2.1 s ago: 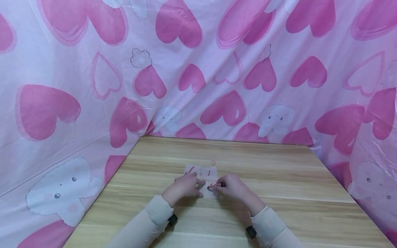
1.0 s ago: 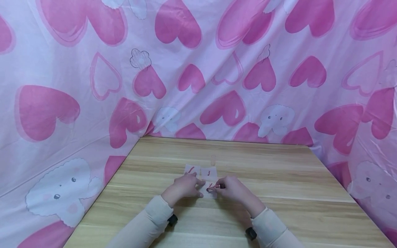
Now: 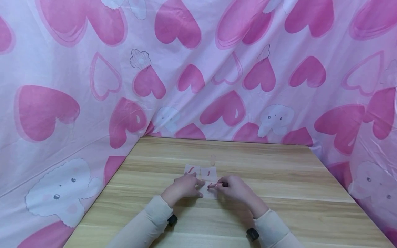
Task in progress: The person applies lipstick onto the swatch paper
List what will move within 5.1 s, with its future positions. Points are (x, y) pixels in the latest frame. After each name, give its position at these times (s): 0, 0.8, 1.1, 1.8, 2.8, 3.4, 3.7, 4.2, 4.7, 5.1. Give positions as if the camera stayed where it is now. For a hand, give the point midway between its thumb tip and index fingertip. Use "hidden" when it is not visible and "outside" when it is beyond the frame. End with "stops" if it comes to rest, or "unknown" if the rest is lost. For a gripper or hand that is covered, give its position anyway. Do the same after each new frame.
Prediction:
red lipstick in a metallic tube: (217, 185) (221, 177) (223, 173) (223, 163) (220, 168) (221, 172) (220, 172) (220, 171) stops
right hand: (216, 189) (221, 182) (223, 176) (224, 166) (219, 173) (220, 175) (220, 174) (219, 173) (218, 171) (217, 168)

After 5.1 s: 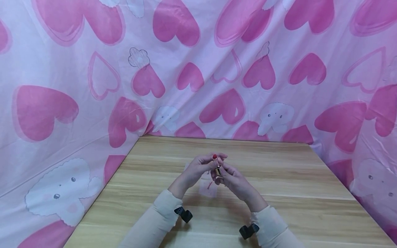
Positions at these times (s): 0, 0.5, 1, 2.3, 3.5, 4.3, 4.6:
red lipstick in a metallic tube: (217, 168) (217, 167) (217, 167) (219, 163) (221, 160) (224, 159) (226, 156)
left hand: (223, 163) (223, 162) (222, 163) (223, 158) (223, 155) (223, 154) (215, 146)
right hand: (215, 167) (215, 168) (215, 167) (216, 164) (217, 162) (220, 161) (224, 160)

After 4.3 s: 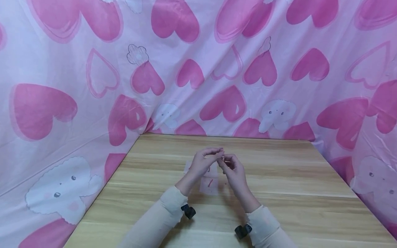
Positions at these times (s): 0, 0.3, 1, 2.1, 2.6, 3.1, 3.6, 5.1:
clear lipstick cap: hidden (214, 159) hidden (215, 156) (218, 150) (219, 140) (221, 137) (225, 149)
left hand: (223, 152) (216, 144) (216, 155) (217, 156) (221, 148) (221, 140) (223, 135) (228, 147)

